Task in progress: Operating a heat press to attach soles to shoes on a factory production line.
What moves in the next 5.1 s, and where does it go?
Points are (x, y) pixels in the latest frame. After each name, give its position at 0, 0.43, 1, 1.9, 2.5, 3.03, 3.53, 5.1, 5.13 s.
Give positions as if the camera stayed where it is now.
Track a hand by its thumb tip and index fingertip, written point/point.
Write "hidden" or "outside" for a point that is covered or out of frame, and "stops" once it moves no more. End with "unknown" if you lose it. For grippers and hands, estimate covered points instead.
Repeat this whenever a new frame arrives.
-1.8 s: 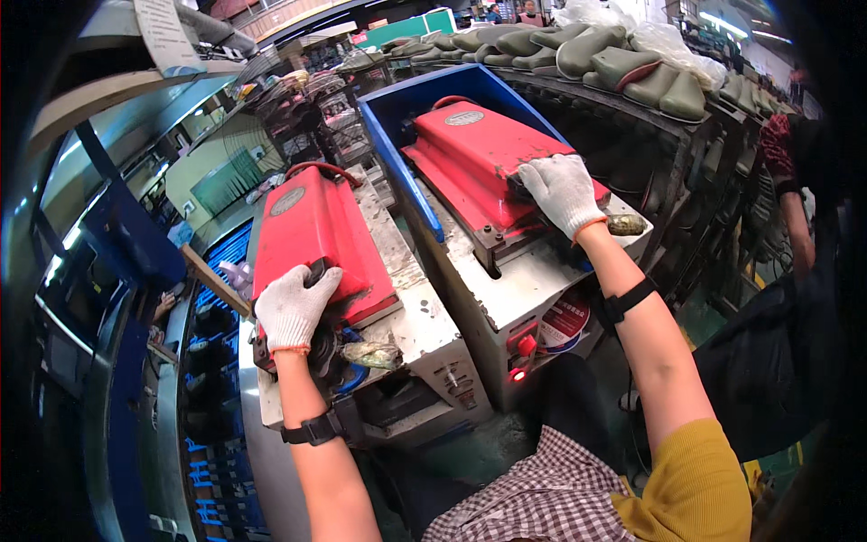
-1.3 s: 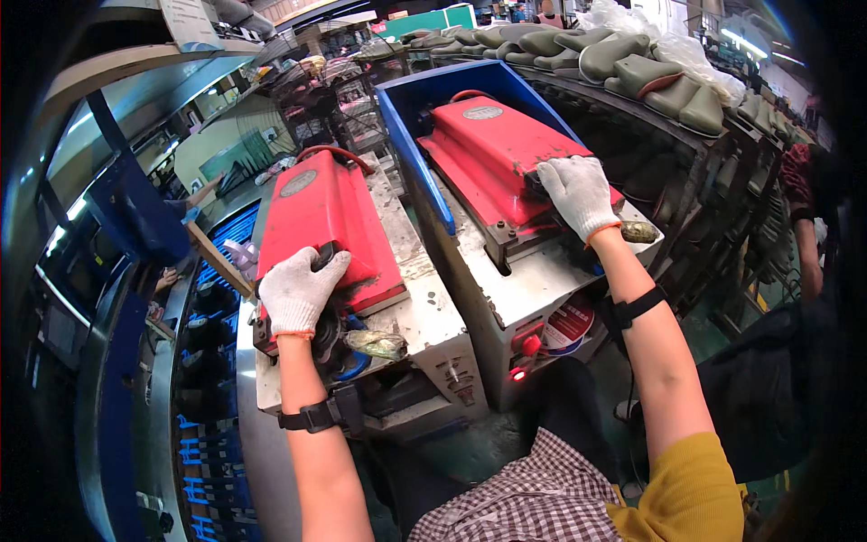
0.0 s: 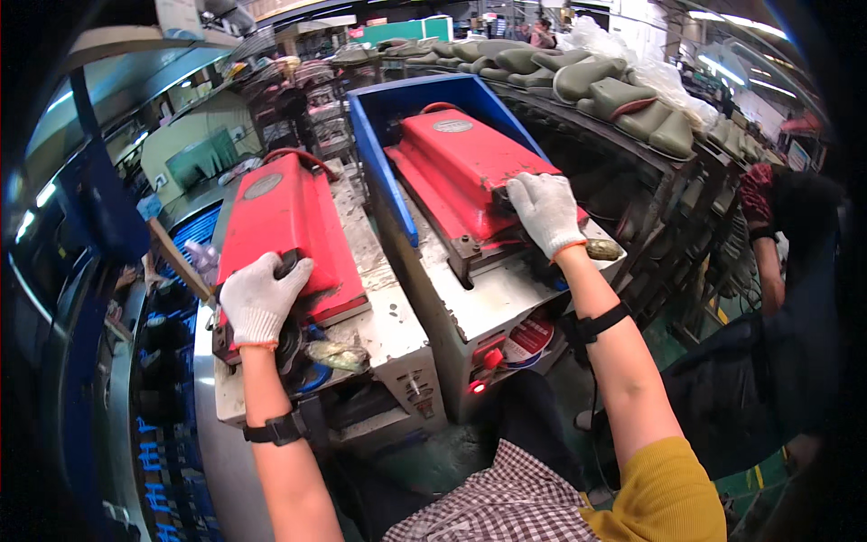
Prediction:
red press lid with black handle: (287, 233) (284, 231) (275, 235) (275, 236) (232, 142) stops
locking lever with taped handle: (333, 355) (333, 355) (333, 355) (262, 397) stops
black leather shoe on last: hidden hidden hidden hidden hidden (188, 349) (162, 432) hidden hidden
black leather shoe on last: hidden hidden hidden hidden hidden hidden hidden (184, 396) (184, 378)
left hand: (311, 264)/(280, 276) (316, 260)/(286, 268) (314, 269)/(292, 273) (288, 240)/(269, 245) (229, 190)/(197, 140) (161, 364)/(180, 328) (147, 417)/(154, 418) (156, 408)/(166, 386) (157, 392)/(169, 370)
right hand: (513, 184)/(521, 192) (520, 179)/(526, 183) (512, 185)/(511, 178) (280, 427)/(257, 387) (259, 273)/(267, 232) (193, 334)/(198, 303) (384, 238)/(381, 213) (185, 362)/(193, 324) (181, 363)/(194, 324)

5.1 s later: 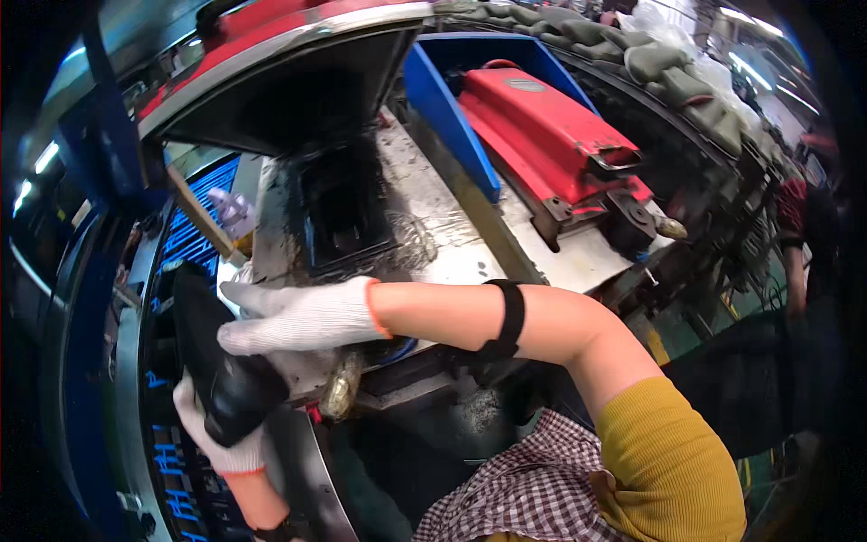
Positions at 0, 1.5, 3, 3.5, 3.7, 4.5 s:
red press lid with black handle: (287, 70) (346, 184) (331, 180) stops
red press lid with black handle: (545, 133) (545, 133) (545, 128) (540, 125) (543, 124) (594, 45)
locking lever with taped handle: (343, 385) (339, 377) (438, 324) stops
locking lever with taped handle: (668, 228) (668, 228) (662, 235) (642, 252) (648, 244) (648, 258)
left hand: (186, 378)/(198, 348) (385, 239)/(358, 261) (613, 201)/(623, 164) (615, 182)/(623, 147) (610, 167)/(625, 142) (616, 40)/(602, 5)
right hand: (230, 345)/(235, 290) (360, 401)/(321, 399) (658, 217)/(658, 216) (635, 266)/(642, 233) (636, 240)/(634, 218) (571, 160)/(576, 125)

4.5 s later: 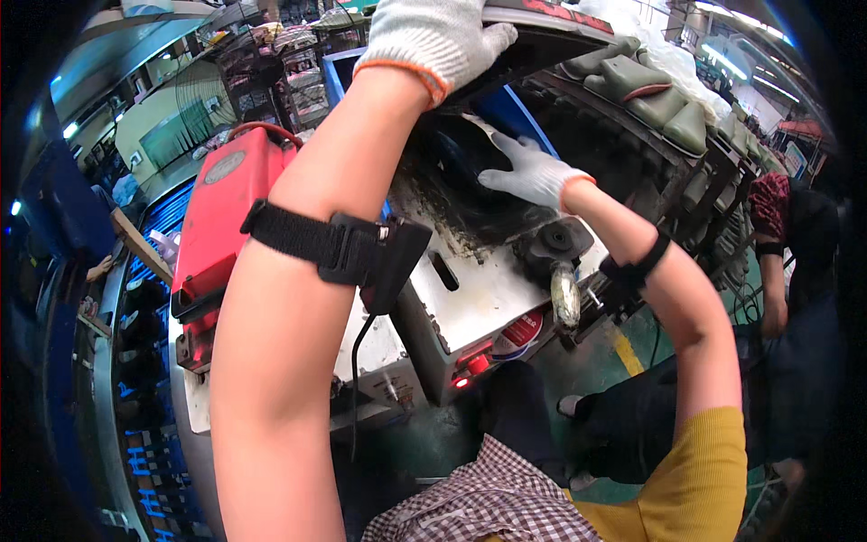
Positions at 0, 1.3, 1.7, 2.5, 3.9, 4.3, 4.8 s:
red press lid with black handle: (522, 41) (458, 47) stops
locking lever with taped handle: (304, 376) (304, 376) (304, 376) (304, 376) (315, 352) (307, 362) (306, 358)
black leather shoe on last: (474, 163) (453, 386) (451, 411) (241, 451) hidden hidden hidden
left hand: (506, 28)/outside (447, 425)/(386, 328) (371, 391)/(375, 359) (279, 534)/(265, 459) (160, 519)/(167, 537) (167, 465)/(173, 467) outside
right hand: (485, 178)/(499, 134) (479, 390)/(455, 383) (471, 420)/(452, 406) (320, 516)/(291, 418) (327, 368)/(301, 351) (308, 385)/(283, 365) (311, 378)/(285, 358)

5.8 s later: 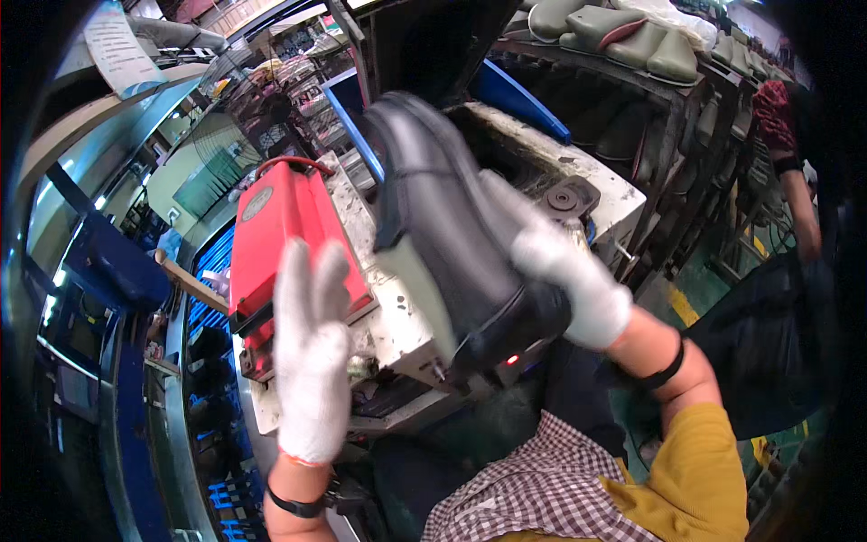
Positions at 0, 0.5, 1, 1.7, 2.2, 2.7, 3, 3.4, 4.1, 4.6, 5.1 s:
red press lid with black handle: (427, 41) (446, 36) (445, 36) (465, 128) (472, 126) (462, 133) (477, 121) (469, 131) (470, 129) (464, 129) (461, 128)
locking lever with taped handle: (576, 233) (576, 233) (576, 233) (571, 249) (596, 235) (599, 198) (617, 200) stops
black leather shoe on last: (454, 237) (482, 145) (476, 144) hidden hidden hidden hidden hidden hidden hidden hidden
left hand: (338, 318)/(295, 241) outside outside (516, 182)/(524, 141) (538, 180)/(527, 145) (514, 184)/(522, 149) (413, 137)/(381, 109) (293, 309)/(274, 300) (312, 277)/(292, 296) (309, 275)/(291, 292) (310, 280)/(299, 297)
right hand: (510, 250)/(465, 183) (464, 155)/(467, 128) (488, 167)/(486, 145) (568, 280)/(552, 263) (576, 271)/(571, 258) (612, 168)/(611, 150) (532, 166)/(526, 147) (525, 167)/(522, 156) (517, 162)/(513, 152) (516, 158)/(512, 152) (518, 150)/(519, 145)

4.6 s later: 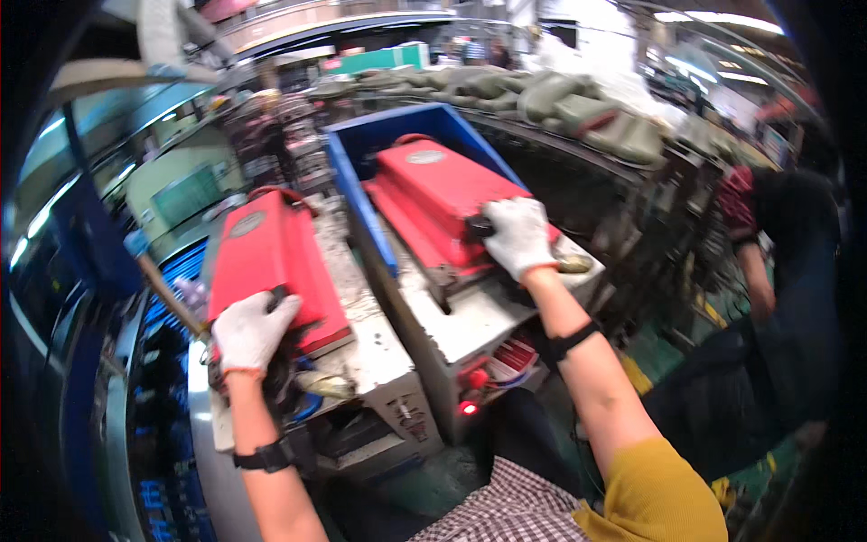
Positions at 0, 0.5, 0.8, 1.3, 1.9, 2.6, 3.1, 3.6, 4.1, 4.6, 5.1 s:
red press lid with black handle: (271, 268) (270, 268) (277, 273) (266, 271) (272, 268) (272, 274) (276, 267) (280, 264) (281, 268) (267, 272) (222, 203)
locking lever with taped handle: (324, 385) (324, 385) (324, 385) (324, 385) (324, 385) (324, 385) (324, 385) (324, 385) (315, 397) (266, 420) (259, 423)
left hand: (298, 300)/(274, 313) (299, 304)/(282, 320) (300, 309)/(280, 320) (306, 304)/(279, 316) (304, 304)/(276, 319) (302, 303)/(274, 317) (297, 309)/(273, 316) (288, 309)/(274, 322) (282, 311)/(276, 325) (266, 266)/(252, 263) (229, 231)/(193, 178)
right hand: (494, 227)/(491, 221) (495, 220)/(497, 215) (496, 226)/(494, 220) (498, 223)/(499, 216) (496, 225)/(497, 218) (495, 224)/(496, 217) (494, 224)/(494, 217) (341, 345)/(330, 321) (290, 398)/(274, 389) (285, 455)/(261, 432) (255, 321)/(262, 280)

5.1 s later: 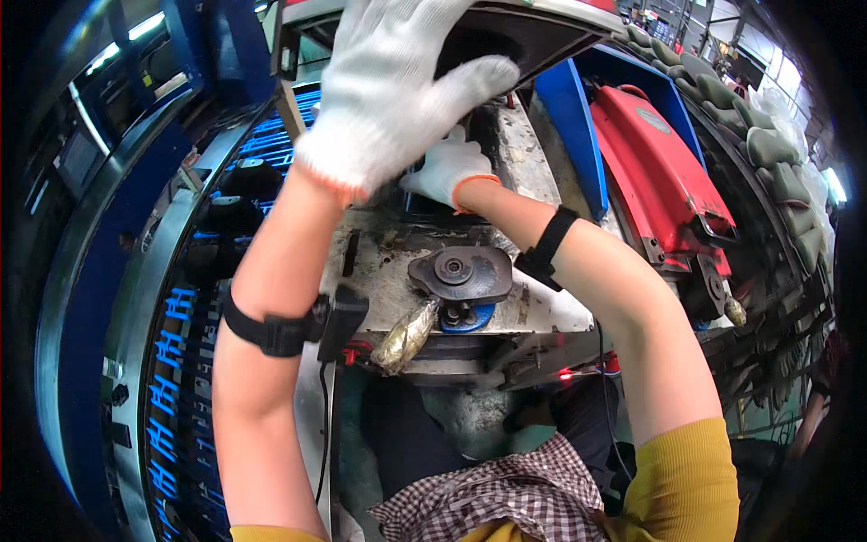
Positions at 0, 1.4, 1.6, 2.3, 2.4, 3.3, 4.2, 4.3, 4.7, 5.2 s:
red press lid with black handle: (467, 34) (467, 12) (467, 12) (467, 12) (467, 12) (428, 14) (467, 143) (479, 141) stops
locking lever with taped handle: (408, 335) (408, 335) (408, 335) (408, 335) (408, 335) (408, 335) (393, 335) (407, 330) (501, 305) (482, 299)
black leather shoe on last: (440, 169) (196, 302) hidden hidden hidden hidden hidden hidden hidden hidden
black leather shoe on last: hidden hidden hidden hidden (227, 342) (432, 147) hidden hidden hidden hidden
left hand: (506, 70)/outside (184, 315)/(173, 314) (178, 365)/(162, 370) (191, 441)/(171, 432) (188, 407)/(195, 376) outside (507, 208)/(468, 215) (505, 211)/(467, 215) (490, 205)/(449, 219) (485, 158)/(456, 175)
right hand: (406, 186)/(429, 144) (550, 269)/(554, 236) (534, 278)/(540, 247) (469, 291)/(457, 252) (425, 311)/(399, 243) (391, 170)/(428, 140) (407, 346)/(370, 343) (411, 341)/(375, 335) (565, 318)/(516, 301) (733, 289)/(729, 283)

